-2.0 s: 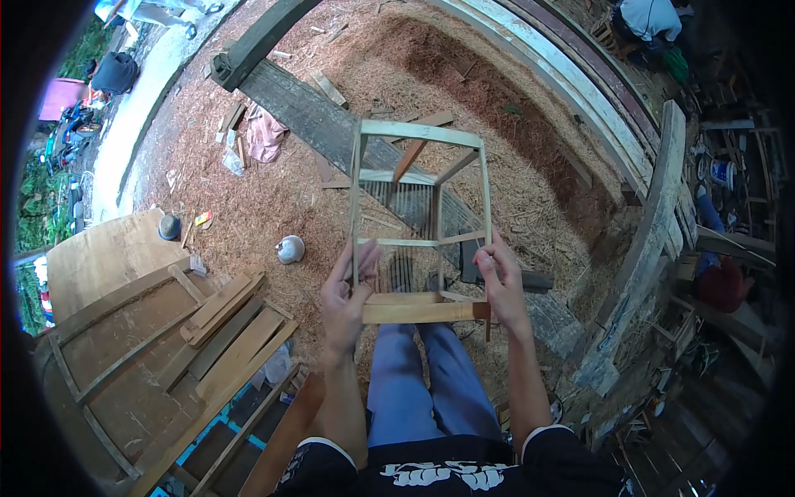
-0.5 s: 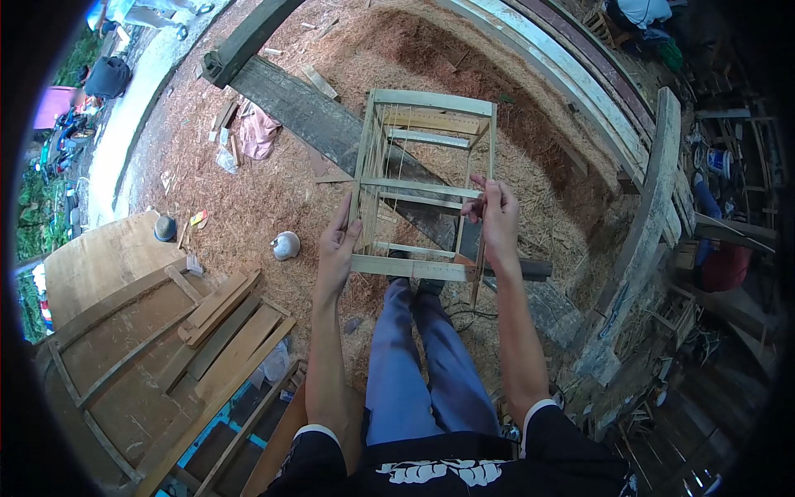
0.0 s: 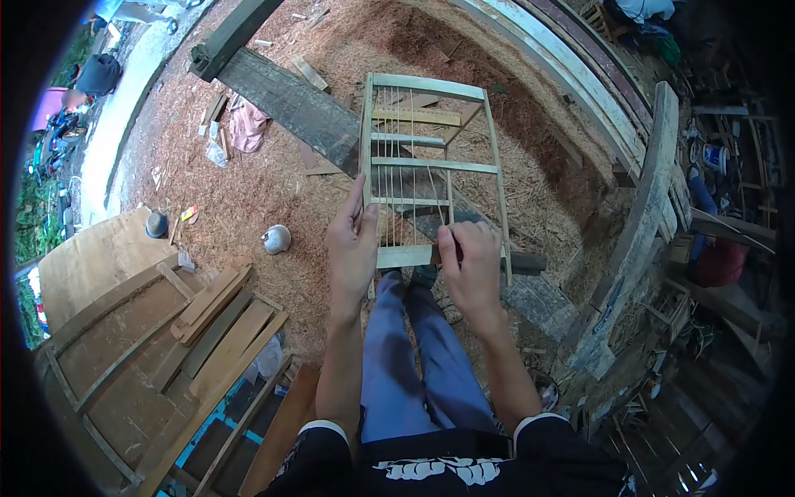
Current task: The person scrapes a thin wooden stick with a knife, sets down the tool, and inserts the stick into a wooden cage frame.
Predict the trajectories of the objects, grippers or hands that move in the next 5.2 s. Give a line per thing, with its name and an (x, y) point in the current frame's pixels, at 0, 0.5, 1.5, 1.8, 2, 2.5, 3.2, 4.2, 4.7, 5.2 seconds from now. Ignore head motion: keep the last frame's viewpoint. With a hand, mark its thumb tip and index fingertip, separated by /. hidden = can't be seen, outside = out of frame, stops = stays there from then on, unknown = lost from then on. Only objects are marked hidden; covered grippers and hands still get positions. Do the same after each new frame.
thin wooden stick: (435, 194) (438, 201) (437, 205) (437, 204) (439, 205) (442, 205) (442, 206) (436, 206) (441, 238) (439, 244)
left hand: (373, 204)/(360, 173) (382, 203)/(370, 174) (381, 213)/(368, 187) (376, 212)/(363, 183) (379, 212)/(366, 185) (381, 213)/(368, 185) (379, 212)/(368, 186) (384, 210)/(369, 181) (389, 214)/(371, 185) (393, 228)/(378, 201)
right hand: (448, 229)/(449, 238) (449, 237)/(456, 246) (448, 241)/(457, 252) (449, 241)/(458, 252) (452, 242)/(459, 252) (455, 242)/(463, 252) (454, 240)/(462, 250) (445, 244)/(454, 253) (440, 224)/(446, 237) (437, 223)/(445, 235)

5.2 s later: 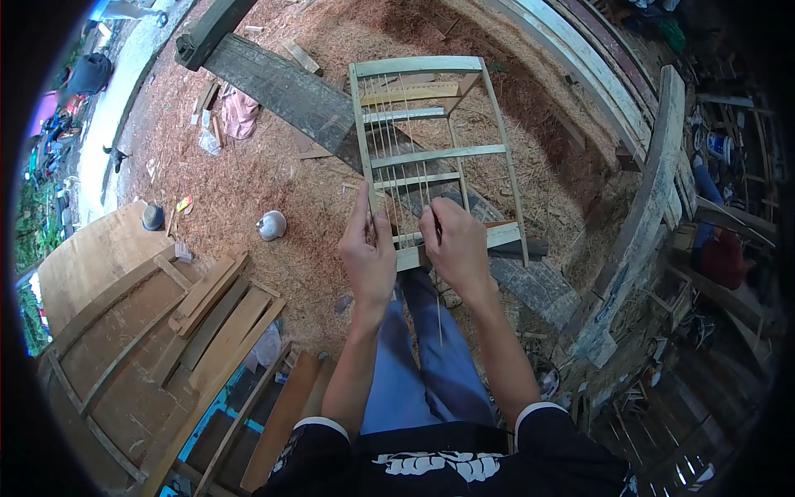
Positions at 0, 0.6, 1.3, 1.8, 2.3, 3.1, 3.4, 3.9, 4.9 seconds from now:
wooden cage frame: (435, 159) (436, 160) (435, 161) (436, 161) (439, 162) (429, 168) (428, 165) (417, 159) (393, 153)
thin wooden stick: (431, 230) (435, 233) (432, 233) (437, 238) (442, 246) (453, 269) (446, 287) (433, 313) (489, 233)
left hand: (380, 214)/(363, 185) (378, 213)/(363, 185) (370, 184)/(339, 155) (372, 171)/(367, 147) (373, 167)/(365, 145) (365, 182)/(352, 162) (363, 198)/(351, 176) (335, 179)/(328, 150) (480, 246)/(482, 219)
right hand: (427, 208)/(437, 221) (430, 210)/(440, 221) (422, 191)/(432, 203) (420, 166)/(430, 175) (421, 167)/(427, 178) (447, 187)/(453, 195) (489, 189)/(489, 192) (465, 210)/(463, 209) (510, 224)/(496, 226)

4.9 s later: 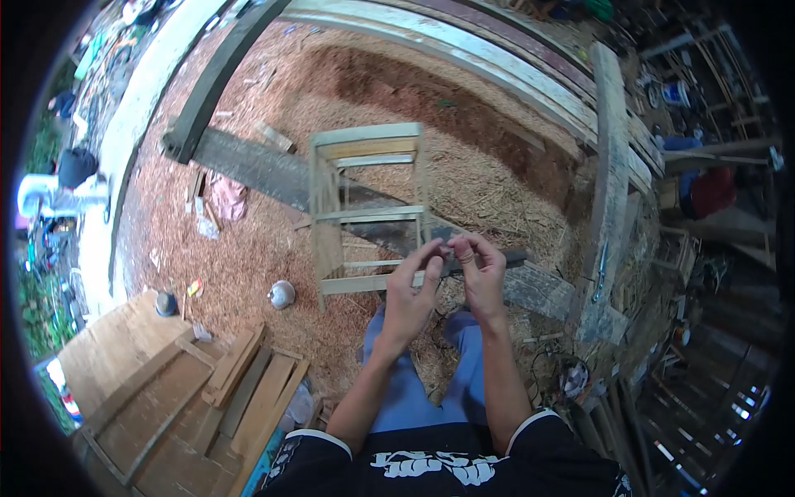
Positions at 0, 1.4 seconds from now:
thin wooden stick: (445, 251) (692, 301)
left hand: (439, 262)/(438, 243) (688, 310)/(685, 298)
right hand: (458, 240)/(451, 245) (686, 322)/(685, 318)

